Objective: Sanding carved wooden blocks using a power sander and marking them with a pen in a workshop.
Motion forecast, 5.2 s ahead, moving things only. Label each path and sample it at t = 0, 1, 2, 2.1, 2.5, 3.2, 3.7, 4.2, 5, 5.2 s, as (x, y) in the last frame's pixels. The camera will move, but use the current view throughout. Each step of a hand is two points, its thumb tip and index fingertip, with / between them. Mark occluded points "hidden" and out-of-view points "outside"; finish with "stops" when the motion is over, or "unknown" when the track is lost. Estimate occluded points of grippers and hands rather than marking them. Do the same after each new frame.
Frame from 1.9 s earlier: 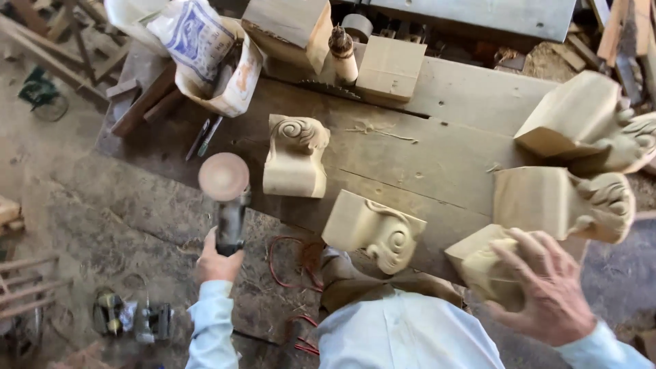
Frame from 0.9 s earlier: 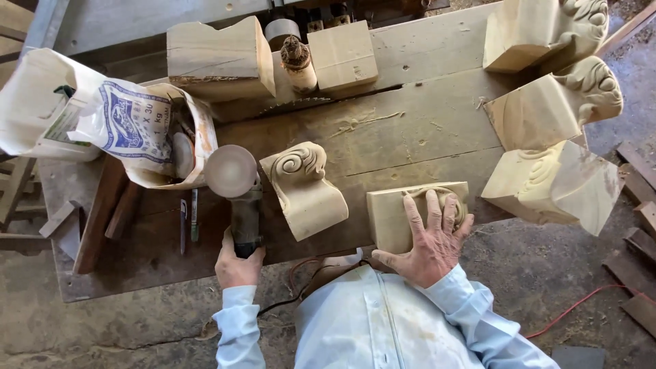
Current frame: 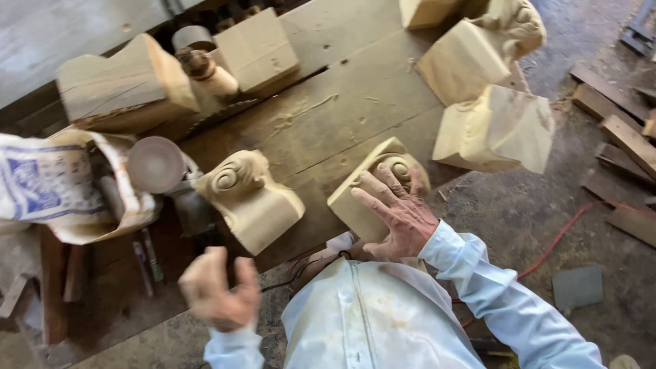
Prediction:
carved wooden scroll block: (377, 192) (368, 171) (368, 169) (371, 167) (375, 171) (213, 282) (246, 247) (286, 211) (289, 200) (286, 198)
carved wooden scroll block: (249, 200) (253, 194) (292, 211) (292, 211) (292, 211) (292, 211) (299, 212) (339, 181) (347, 178) (350, 179)
left hand: (242, 259)/(217, 249) (282, 207)/(211, 200) (390, 229)/(355, 194) (388, 207)/(333, 175) (379, 191)/(324, 162) (189, 245)/(221, 208) (222, 233)/(240, 213) (257, 208)/(258, 210) (282, 210)/(256, 193) (299, 222)/(255, 201)
right hand: (367, 251)/(354, 191) (359, 151)/(367, 122) (379, 139)/(376, 125) (389, 136)/(380, 131) (390, 152)/(382, 129) (319, 258)/(287, 227) (339, 249)/(308, 211) (357, 221)/(344, 181) (330, 161)/(321, 131) (322, 171)/(296, 141)

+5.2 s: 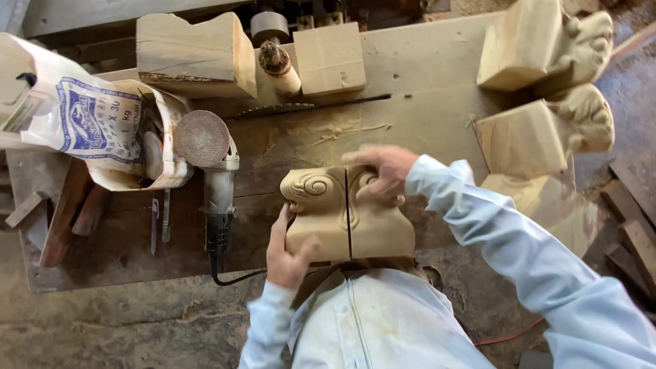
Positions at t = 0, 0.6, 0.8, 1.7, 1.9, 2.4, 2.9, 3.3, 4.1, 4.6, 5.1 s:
carved wooden scroll block: (379, 212) (376, 212) (373, 211) (372, 184) (372, 186) (371, 204) (377, 201) (380, 193) (368, 199) (370, 202) (384, 198)
left hand: (321, 240)/(285, 205) (341, 260)/(281, 229) (339, 260)/(281, 229) (313, 207)/(285, 179) (313, 206)/(285, 179) (319, 200)/(286, 167) (321, 198)/(283, 167) (284, 226)/(277, 197) (304, 225)/(279, 217) (303, 227)/(275, 220) (171, 231)/(166, 225)
right hand: (357, 199)/(341, 160) (365, 193)/(333, 167) (363, 198)/(335, 171) (377, 188)/(338, 158) (382, 188)/(338, 160) (381, 193)/(334, 160) (385, 201)/(343, 166) (370, 198)/(353, 171) (366, 201)/(340, 176) (365, 193)/(340, 169) (377, 195)/(345, 170)

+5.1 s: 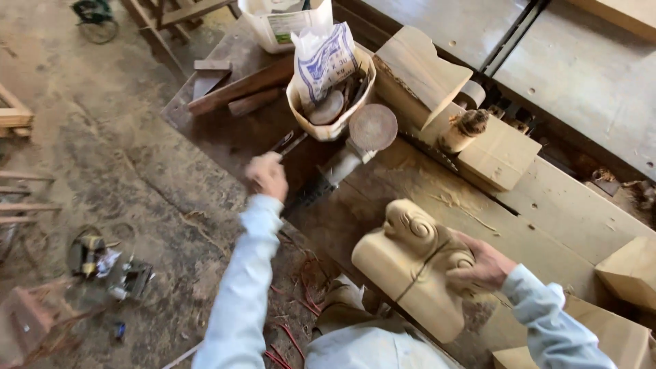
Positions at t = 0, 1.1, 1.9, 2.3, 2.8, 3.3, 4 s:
carved wooden scroll block: (443, 285) (437, 274) stops
white and blue pen: (281, 142) (399, 334) (413, 341) (412, 346) (408, 360) (401, 324) (401, 330)
left hand: (279, 163)/(282, 157) (392, 319)/(392, 309) (410, 313)/(406, 312) (419, 335)/(418, 325) (402, 342)/(400, 324) (395, 302)/(397, 299) (398, 315)/(396, 311)

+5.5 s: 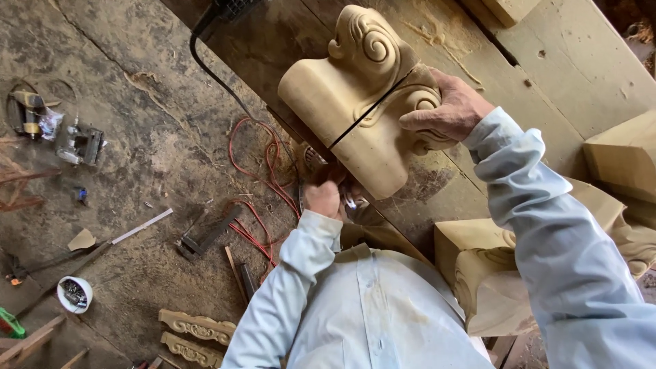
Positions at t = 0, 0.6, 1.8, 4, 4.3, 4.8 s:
carved wooden scroll block: (343, 76) (343, 76) (343, 76) (325, 100) (327, 100) (334, 100)
carved wooden scroll block: (385, 133) (387, 134) (458, 123) (479, 126) stops
white and blue pen: (346, 197) (346, 197) (407, 173) hidden hidden (152, 71)
left hand: (334, 185)/(336, 187) (343, 187)/(337, 187) (412, 177)/(413, 177) unknown
right hand: (389, 128)/(395, 88) (403, 122)/(399, 88) (484, 123)/(484, 87) (323, 145)/(350, 77) (321, 145)/(350, 74) (252, 131)/(287, 42)

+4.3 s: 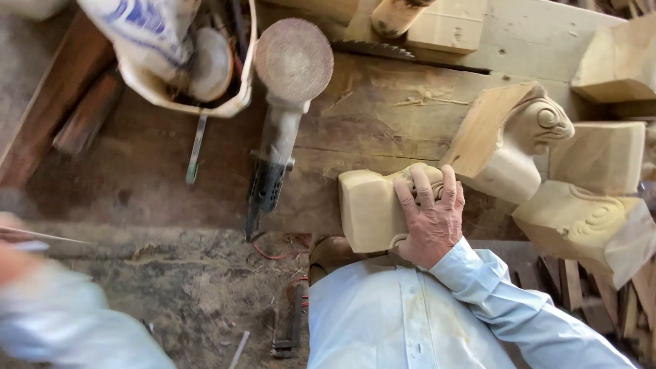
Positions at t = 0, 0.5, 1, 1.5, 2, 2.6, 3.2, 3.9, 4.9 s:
white and blue pen: hidden (322, 331) (366, 317) (346, 254) (346, 265) (349, 268) (337, 275) (320, 286) (355, 265)
miter square with wooden handle: hidden (343, 279) (402, 284) (379, 228) (375, 231) stops
right hand: (406, 240)/(397, 181) (405, 302)/(400, 236) (427, 300)/(415, 310) (397, 273)/(369, 249) (382, 269)/(364, 254) stops

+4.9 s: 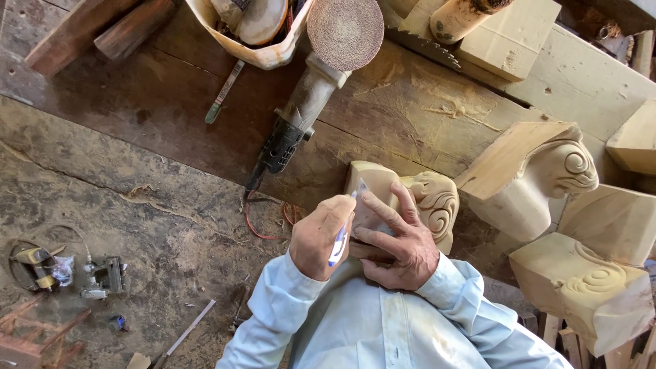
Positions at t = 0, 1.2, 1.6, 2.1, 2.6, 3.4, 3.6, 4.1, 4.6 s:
white and blue pen: (341, 238) (330, 280) (334, 231) (328, 283) (338, 236) (343, 231) (342, 287) (227, 268) (271, 243)
miter square with wooden handle: (368, 219) (367, 219) (367, 218) (366, 220) (371, 217) (372, 217) (375, 225) (279, 260) (312, 247)
left hand: (355, 212)/(360, 200) (343, 240)/(350, 226) (346, 208)/(349, 199) (340, 255)/(342, 241) (351, 214)/(354, 200) (353, 213)/(356, 199) (328, 275)/(339, 267) (268, 260)/(270, 275) (299, 249)/(299, 251)
right hand: (362, 258)/(352, 233) (366, 259)/(357, 236) (366, 258)/(357, 235) (369, 254)/(358, 234) (363, 259)/(352, 237) (365, 258)/(352, 235) (374, 275)/(378, 253) (387, 252)/(392, 188) (419, 232)/(406, 144)

